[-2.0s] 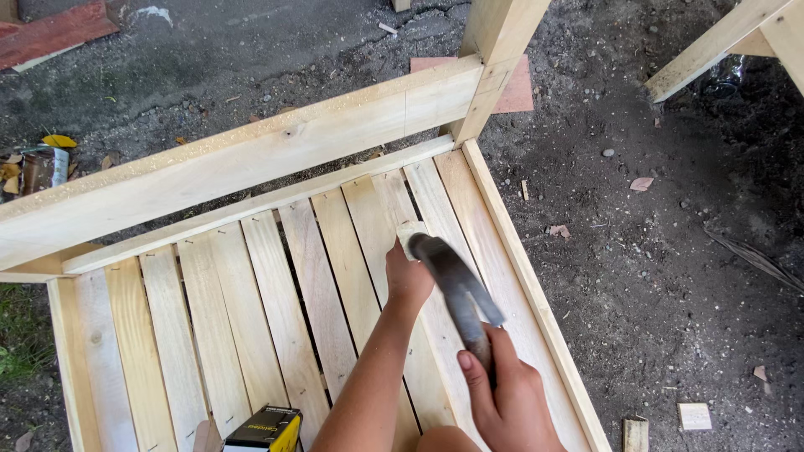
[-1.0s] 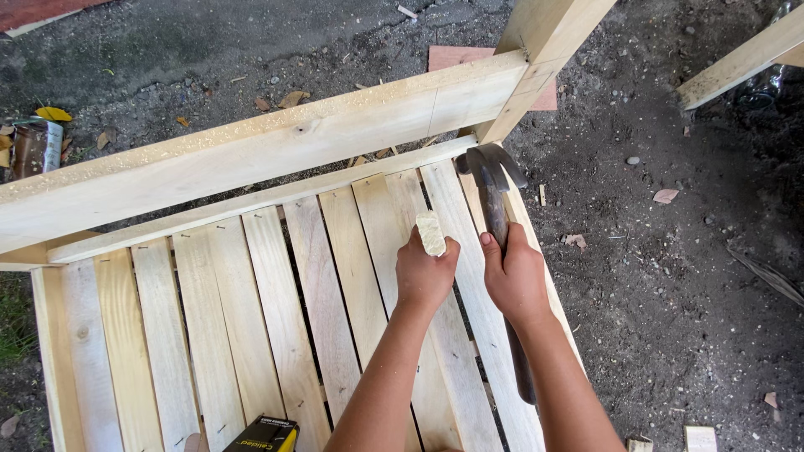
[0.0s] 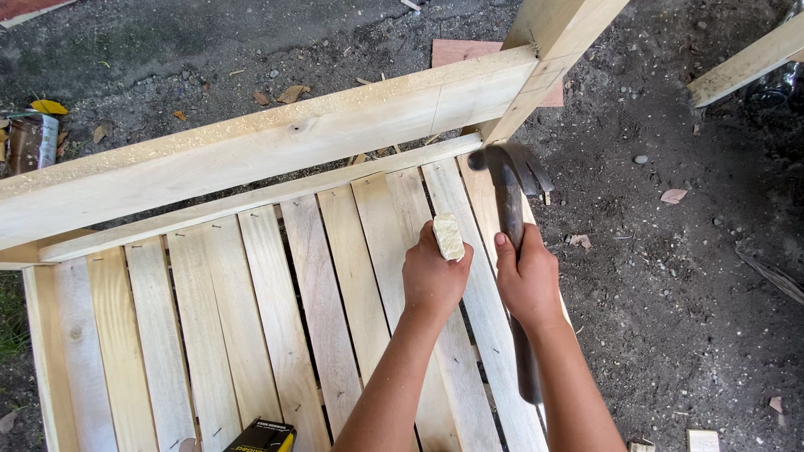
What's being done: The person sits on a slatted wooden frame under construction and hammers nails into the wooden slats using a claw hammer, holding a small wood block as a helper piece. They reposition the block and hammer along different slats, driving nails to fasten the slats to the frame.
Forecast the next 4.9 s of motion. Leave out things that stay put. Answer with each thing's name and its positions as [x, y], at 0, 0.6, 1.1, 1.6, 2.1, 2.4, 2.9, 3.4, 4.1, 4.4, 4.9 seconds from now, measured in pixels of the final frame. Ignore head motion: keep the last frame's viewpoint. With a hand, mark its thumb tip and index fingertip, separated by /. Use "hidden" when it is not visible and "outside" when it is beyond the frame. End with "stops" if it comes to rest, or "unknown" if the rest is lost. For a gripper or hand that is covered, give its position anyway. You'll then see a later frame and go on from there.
claw hammer: [511, 226] [470, 210] [476, 196] [497, 208] [499, 209] [490, 215] [529, 234] [515, 262] [543, 272] [550, 276] [544, 272]
pointed wood block: [447, 237] [446, 240] [447, 239] [451, 246] [452, 251] [441, 247] [522, 273] [432, 328] [516, 208] [484, 216] [465, 227]
left hand: [461, 244]/[445, 232] [464, 238]/[445, 242] [466, 241]/[432, 225] [466, 246]/[441, 235] [463, 251]/[432, 231] [455, 251]/[419, 217] [533, 273]/[506, 234] [447, 327]/[426, 300] [513, 213]/[502, 190] [484, 230]/[467, 205] [463, 239]/[454, 216]
right hand: [501, 238]/[512, 246] [465, 210]/[482, 218] [467, 206]/[484, 215] [487, 219]/[503, 226] [481, 218]/[498, 221] [482, 224]/[497, 236] [502, 291]/[526, 277] [505, 272]/[521, 281] [529, 282]/[548, 288] stops

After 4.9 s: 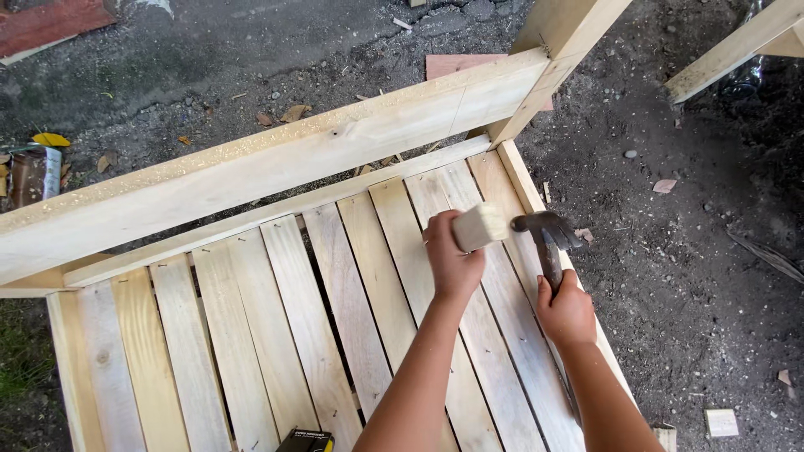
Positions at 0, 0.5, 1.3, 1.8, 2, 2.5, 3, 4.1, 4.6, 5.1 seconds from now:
claw hammer: [551, 267] [545, 268] [535, 266] [534, 264] [532, 263] [527, 267] [530, 266] [541, 309] [548, 313] [549, 314]
pointed wood block: [475, 229] [484, 211] [433, 210] [413, 216] [403, 224] [434, 246] [482, 212] [412, 261] [415, 257] [451, 277]
left hand: [474, 240]/[463, 218] [488, 220]/[479, 196] [445, 223]/[423, 193] [432, 230]/[419, 197] [423, 235]/[414, 220] [445, 247]/[433, 231] [489, 227]/[475, 198] [430, 272]/[424, 259] [432, 268]/[428, 255] [459, 274]/[446, 260]
right hand: [541, 279]/[560, 286] [536, 281]/[555, 289] [524, 279]/[542, 285] [524, 275]/[541, 282] [522, 274]/[541, 280] [518, 278]/[534, 285] [519, 278]/[535, 285] [528, 315]/[548, 315] [535, 320]/[553, 318] [534, 324]/[550, 323]

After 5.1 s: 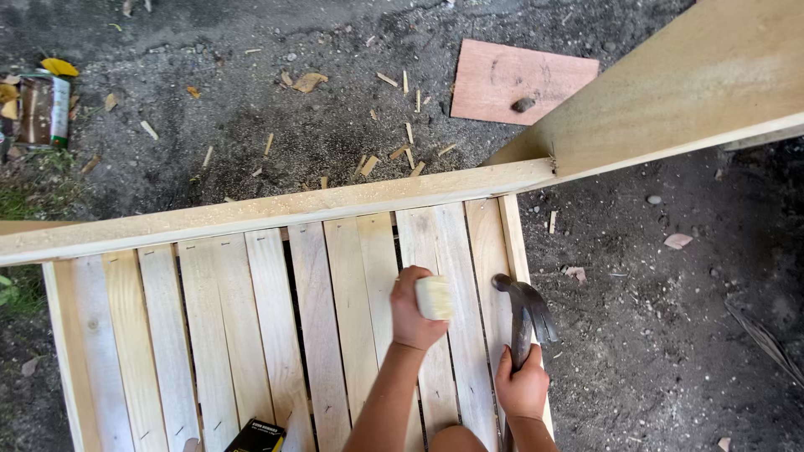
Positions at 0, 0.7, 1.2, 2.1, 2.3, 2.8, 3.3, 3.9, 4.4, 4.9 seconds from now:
claw hammer: [521, 339] [520, 311] [509, 304] [529, 270] [522, 302] stops
pointed wood block: [431, 298] [408, 254] [412, 254] [503, 304] [495, 339] [472, 338] [474, 316] [475, 308] [470, 312] [466, 273]
left hand: [440, 295]/[429, 280] [416, 269]/[414, 248] [421, 263]/[417, 246] [526, 307]/[511, 291] [511, 341]/[506, 325] [498, 326]/[479, 312] [488, 301]/[474, 292] [490, 296]/[474, 286] [475, 311]/[467, 284] [483, 288]/[460, 258]
right hand: [504, 345]/[520, 346] [505, 319]/[523, 322] [494, 315]/[512, 319] [504, 317]/[513, 310] [493, 326]/[512, 315] [509, 315]/[527, 318] stops

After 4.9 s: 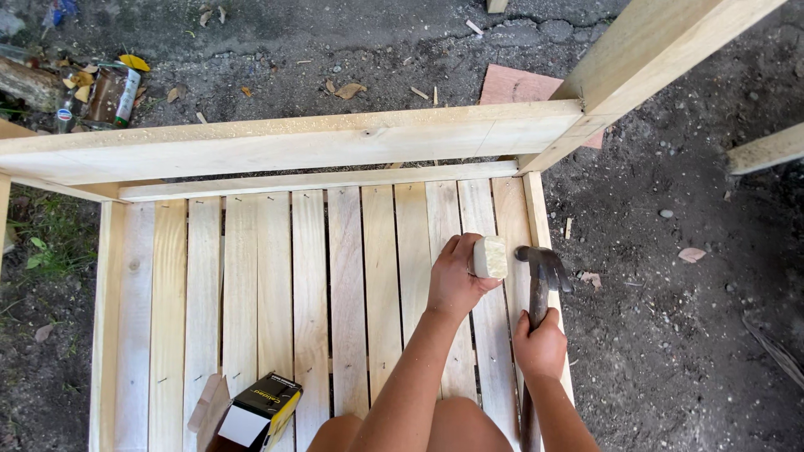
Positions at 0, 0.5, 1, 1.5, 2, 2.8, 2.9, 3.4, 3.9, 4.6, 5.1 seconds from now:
claw hammer: [538, 305] [544, 288] [493, 216] [501, 218] [482, 219] [493, 224] [485, 223] [484, 217] [495, 223] [493, 220] [526, 254]
pointed wood block: [487, 257] [501, 268] [500, 282] [496, 283] [490, 284] [490, 287] [487, 287] [482, 284] [485, 282] [480, 283] [478, 346]
left hand: [504, 273]/[482, 243] [509, 289]/[492, 249] [506, 291]/[495, 258] [501, 293]/[490, 260] [499, 289]/[487, 259] [498, 289]/[488, 261] [495, 288]/[485, 259] [488, 288]/[483, 259] [491, 289]/[484, 255] [492, 290]/[482, 261] [495, 326]/[484, 316]
right hand: [524, 313]/[540, 321] [529, 294]/[540, 311] [488, 231]/[508, 235] [493, 231]/[511, 237] [478, 233]/[498, 236] [483, 238]/[502, 239] [479, 236]/[499, 241] [480, 233]/[498, 238] [484, 236]/[503, 238] [489, 229]/[506, 238] [515, 261]/[533, 266]

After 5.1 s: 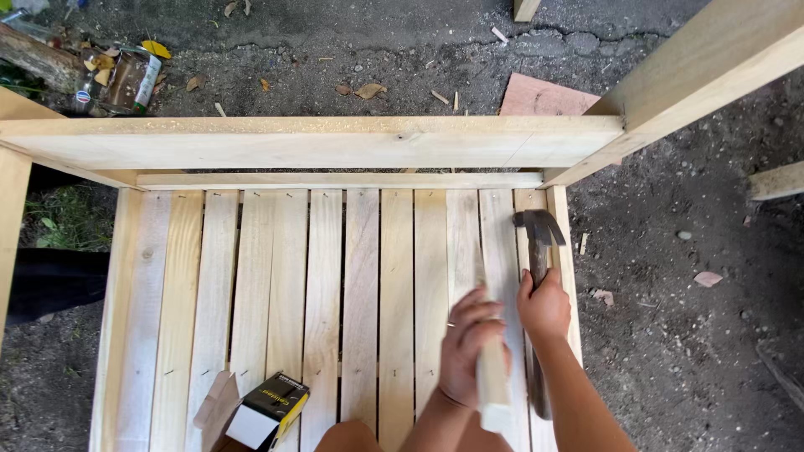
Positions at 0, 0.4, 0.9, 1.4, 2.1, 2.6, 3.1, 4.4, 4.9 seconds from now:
claw hammer: [539, 266] [542, 260] [538, 257] [528, 254] [530, 253] [537, 257] [533, 256] [526, 250] [626, 311]
pointed wood block: [490, 358] [460, 366] [468, 362] [423, 280] [483, 310] [485, 315] [487, 309] [449, 296] [498, 265]
left hand: [509, 339]/[498, 328] [470, 358]/[470, 350] [480, 358]/[475, 343] [439, 274]/[436, 257] [487, 322]/[493, 305] [489, 324]/[496, 308] [493, 313]/[497, 298] [458, 289]/[454, 273] [512, 263]/[490, 245]
right hand: [527, 273]/[545, 279] [529, 268]/[548, 276] [523, 267]/[542, 273] [514, 260]/[535, 265] [518, 264]/[537, 270] [525, 269]/[546, 276] [521, 265]/[543, 271] [514, 260]/[533, 267] [595, 345]/[595, 343]

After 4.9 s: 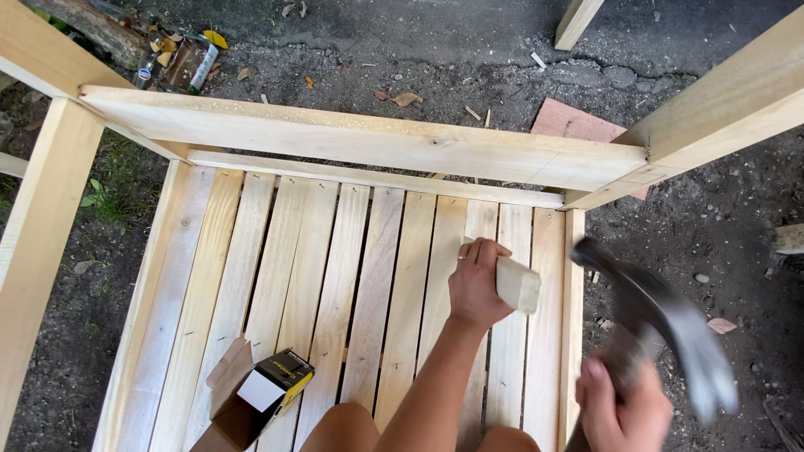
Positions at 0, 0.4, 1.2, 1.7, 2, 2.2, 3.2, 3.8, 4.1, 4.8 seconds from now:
claw hammer: [632, 342] [660, 383] [553, 369] [584, 386] [580, 374] [584, 353] [568, 392] [496, 369] [465, 342] [574, 390]
pointed wood block: [510, 280] [514, 273] [496, 272] [492, 277] [492, 276] [491, 276] [495, 275] [495, 275] [495, 275] [484, 304]
left hand: [524, 279]/[504, 259] [518, 269]/[505, 250] [505, 281]/[489, 252] [501, 277]/[484, 250] [501, 277]/[485, 247] [497, 277]/[480, 244] [438, 322]/[439, 280] [439, 313]/[437, 269] [439, 315]/[440, 266] [484, 299]/[487, 272]
right hand: [596, 370]/[597, 369] [596, 407]/[608, 407] [538, 407]/[569, 379] [556, 401]/[589, 375] [555, 397]/[579, 376] [548, 385]/[555, 384] [509, 404]/[527, 404] [466, 395]/[478, 385] [450, 360]/[462, 353] [519, 404]/[526, 391]

